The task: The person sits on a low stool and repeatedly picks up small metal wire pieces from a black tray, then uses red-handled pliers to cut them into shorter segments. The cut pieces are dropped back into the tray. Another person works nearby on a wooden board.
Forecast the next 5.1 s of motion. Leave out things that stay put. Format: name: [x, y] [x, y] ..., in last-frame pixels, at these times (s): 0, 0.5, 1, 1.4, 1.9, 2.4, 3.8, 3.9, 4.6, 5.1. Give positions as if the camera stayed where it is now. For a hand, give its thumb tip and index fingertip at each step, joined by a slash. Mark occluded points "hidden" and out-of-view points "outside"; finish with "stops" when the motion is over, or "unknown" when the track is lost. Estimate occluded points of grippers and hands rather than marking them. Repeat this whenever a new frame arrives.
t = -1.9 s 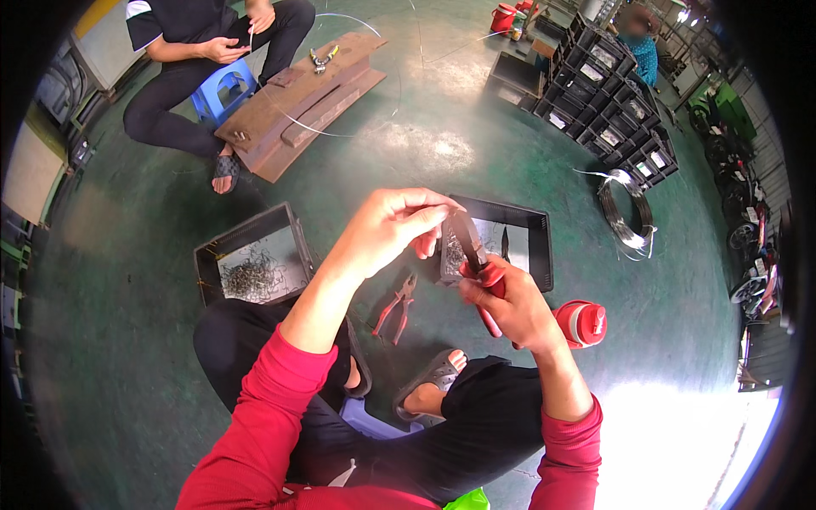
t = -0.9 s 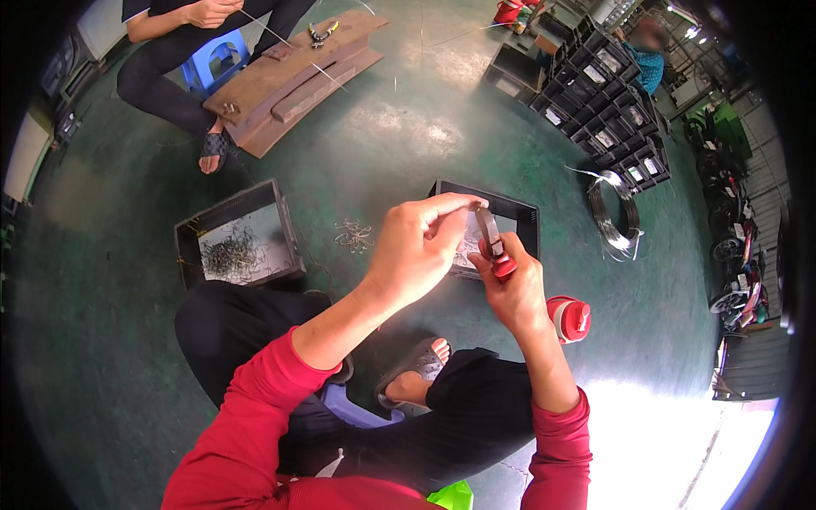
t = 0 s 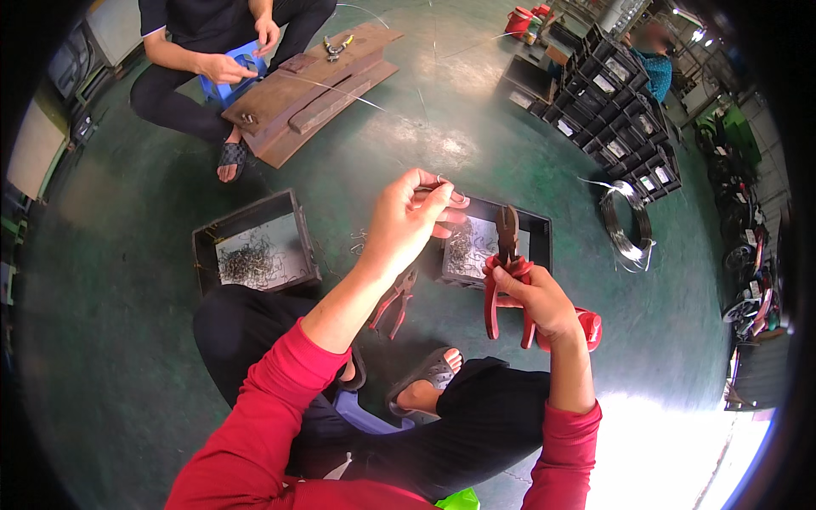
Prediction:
large red-handled pliers: [507, 264] [555, 249] [606, 281] [602, 290] [581, 275] [516, 262] [438, 257] [439, 259] [440, 260] [458, 265]
small bent wire hook: [437, 182] [454, 198] hidden hidden hidden hidden hidden hidden hidden hidden
small bent wire hook: hidden hidden hidden [369, 247] [378, 230] [439, 188] [402, 171] [402, 172] [406, 174] [425, 180]
left hand: [450, 184]/[450, 188] [459, 203]/[460, 207] [460, 198]/[458, 196] [369, 243]/[368, 238] [372, 235]/[367, 234] [437, 198]/[432, 191] [402, 171]/[404, 158] [404, 172]/[405, 160] [409, 175]/[412, 165] [428, 180]/[431, 169]
right hand: [496, 270]/[487, 271] [552, 241]/[527, 242] [606, 272]/[587, 269] [605, 283]/[588, 285] [579, 270]/[562, 272] [505, 267]/[500, 281] [421, 264]/[409, 276] [422, 266]/[411, 278] [425, 265]/[411, 287] [446, 269]/[428, 288]

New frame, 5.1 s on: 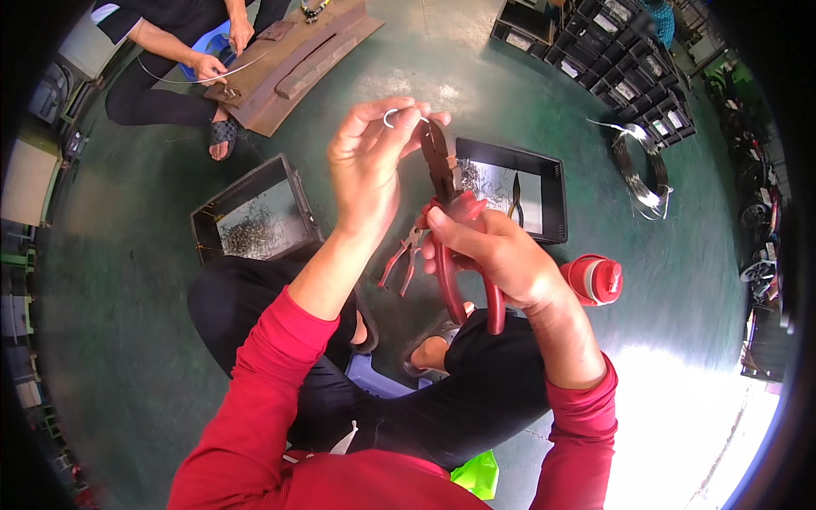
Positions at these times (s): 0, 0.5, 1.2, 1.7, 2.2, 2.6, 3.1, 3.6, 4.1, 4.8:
large red-handled pliers: [453, 209] [515, 202] [542, 187] [513, 183] [503, 178] [501, 176] [506, 176] [512, 178] [510, 183] [526, 207]
pliers with red and grey handles: [408, 251] [408, 251] [399, 251] [420, 171] [426, 169] [431, 171] [435, 171] [436, 190] [434, 187] [391, 254]
small bent wire hook: [402, 116] [490, 121] [524, 118] [482, 113] [470, 108] [472, 107] [477, 105] [478, 112] [476, 117] [483, 145]
left hand: [405, 116]/[407, 103] [459, 147]/[453, 119] [404, 260]/[401, 256] [422, 212]/[419, 192] [423, 211]/[410, 165] [426, 214]/[419, 170] [433, 223]/[424, 190] [434, 232]/[438, 214] [431, 233]/[426, 206] [419, 169]/[414, 158]
right hand: [437, 214]/[422, 238] [500, 202]/[491, 227] [524, 180]/[519, 212] [493, 181]/[502, 203] [480, 178]/[494, 201] [478, 177]/[488, 209] [482, 180]/[503, 192] [494, 183]/[517, 188] [497, 186]/[516, 191] [507, 213]/[520, 227]

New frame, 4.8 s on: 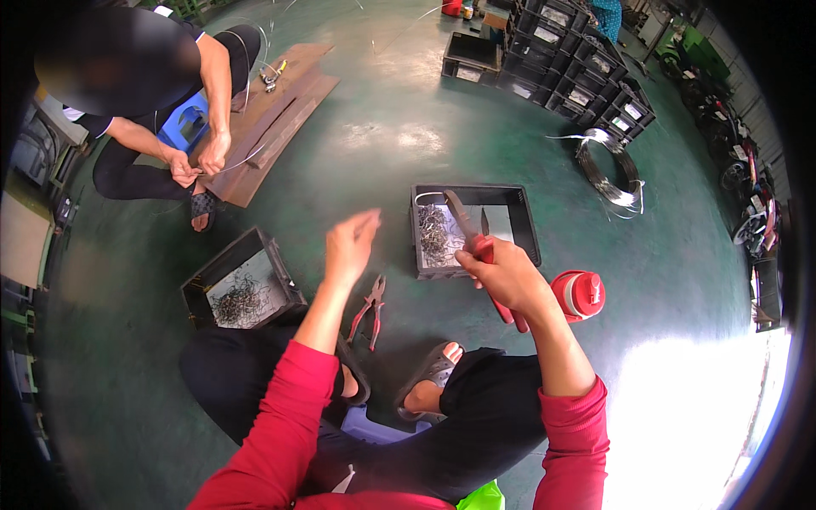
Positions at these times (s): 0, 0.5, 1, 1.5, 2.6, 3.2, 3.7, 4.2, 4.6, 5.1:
large red-handled pliers: [479, 246] [463, 263] [456, 274] [455, 279] [473, 274] [476, 269] [448, 271] [418, 283] stops
small bent wire hook: [428, 195] [407, 212] [404, 217] [407, 220] [435, 229] [435, 231] [360, 188] [356, 202] [359, 220] [371, 213]
left hand: [377, 227]/[373, 216] [395, 223]/[407, 214] [385, 233]/[404, 217] [388, 238]/[409, 225] [411, 250]/[428, 233] [415, 250]/[428, 232] [362, 198]/[383, 193] [356, 203]/[370, 186] [359, 212]/[374, 198] [364, 211]/[378, 196]
right hand: [460, 256]/[478, 265] [444, 282]/[456, 274] [437, 297]/[440, 293] [435, 302]/[439, 300] [448, 283]/[461, 272] [458, 268]/[468, 257] [427, 282]/[432, 286] [397, 293]/[391, 294] [393, 297]/[390, 294] [395, 294]/[397, 304]

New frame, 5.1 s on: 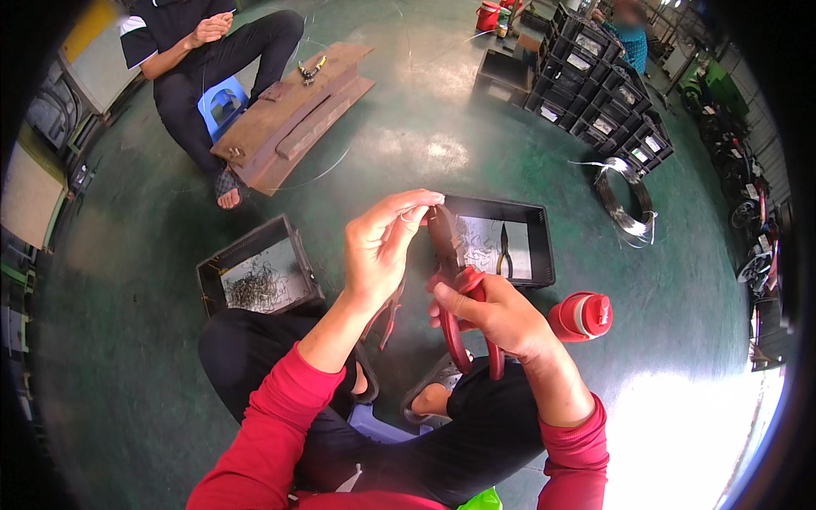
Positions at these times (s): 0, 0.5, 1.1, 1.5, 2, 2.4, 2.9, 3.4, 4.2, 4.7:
large red-handled pliers: [456, 279] [505, 255] [504, 244] [492, 225] [482, 223] [487, 221] [496, 223] [494, 225] [509, 248] [495, 254]
pliers with red and grey handles: [390, 309] [392, 309] [385, 296] [422, 237] [433, 234] [436, 234] [434, 246] [432, 253] [406, 298] [393, 306]
small bent wire hook: [425, 210] [482, 187] [479, 188] [463, 171] [457, 166] [460, 167] [461, 174] [459, 180] [480, 193] [454, 209]
left hand: [421, 207]/[435, 195] [399, 291]/[375, 277] [393, 297]/[389, 301] [424, 273]/[418, 247] [424, 268]/[417, 230] [429, 277]/[427, 244] [431, 290]/[435, 263] [427, 293]/[434, 266] [408, 303]/[396, 282] [451, 217]/[450, 212]
right hand: [439, 289]/[434, 301] [483, 257]/[481, 272] [485, 244]/[491, 269] [472, 229]/[483, 244] [462, 228]/[474, 240] [471, 231]/[494, 234] [489, 232]/[504, 232] [493, 231]/[503, 229] [487, 254]/[494, 266] [486, 263]/[504, 260]

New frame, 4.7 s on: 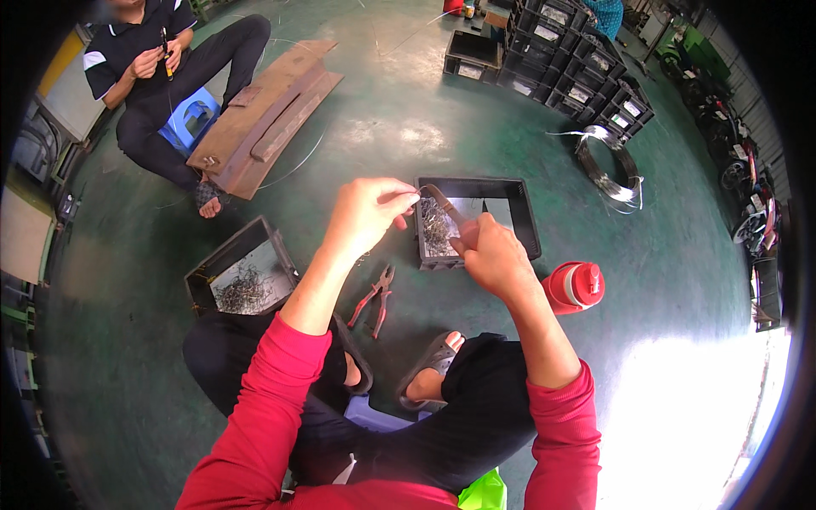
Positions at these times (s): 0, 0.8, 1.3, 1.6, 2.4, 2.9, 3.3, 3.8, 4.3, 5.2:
large red-handled pliers: [468, 231] [476, 246] [533, 235] [561, 252] [508, 268] [440, 266] [437, 266] [439, 270] [446, 266] [446, 268]
small bent wire hook: hidden hidden hidden hidden [378, 216] [377, 222] [376, 226] [378, 233] [400, 236] [403, 238]
left hand: [414, 197]/[415, 193] [410, 200]/[416, 204] [398, 171]/[396, 169] [341, 233]/[341, 232] [377, 219]/[380, 215] [360, 229]/[373, 224] [361, 236]/[374, 225] [365, 242]/[379, 231] [404, 261]/[397, 229] [407, 254]/[390, 235]
right hand: [459, 240]/[478, 236] [460, 256]/[472, 250] [519, 246]/[529, 243] [544, 259]/[552, 254] [502, 284]/[512, 277] [423, 289]/[430, 279] [422, 290]/[429, 278] [424, 295]/[439, 288] [429, 288]/[438, 272] [419, 275]/[436, 263]

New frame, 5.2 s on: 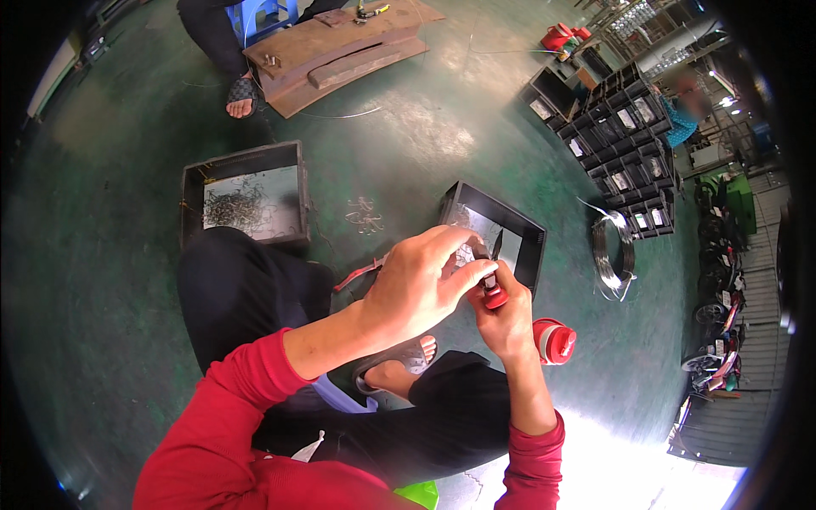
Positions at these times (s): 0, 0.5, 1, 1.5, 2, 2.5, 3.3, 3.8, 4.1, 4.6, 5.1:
large red-handled pliers: [491, 288] [499, 285] [475, 280] [470, 282] [487, 286] [481, 286] [486, 284] [482, 283] [484, 272] [461, 276] [462, 274]
small bent wire hook: [476, 247] [468, 251] [454, 195] [455, 205] [467, 228] [469, 229] [467, 233] [460, 234] [448, 212] [466, 203] [468, 204]
left hand: [486, 268]/[477, 242] [463, 257]/[478, 248] [437, 193]/[439, 190] [441, 203]/[443, 197] [453, 221]/[471, 222] [456, 232]/[473, 230] [456, 241]/[473, 238] [453, 244]/[468, 240] [447, 206]/[458, 209] [455, 194]/[473, 193] [459, 197]/[479, 200]
right hand: [464, 284]/[483, 280] [478, 299]/[487, 286] [457, 290]/[445, 284] [451, 288]/[436, 292] [467, 291]/[475, 284] [460, 299]/[464, 290] [460, 293]/[468, 286] [458, 285]/[472, 281] [467, 281]/[475, 278] [441, 276]/[428, 287] [443, 274]/[429, 285]

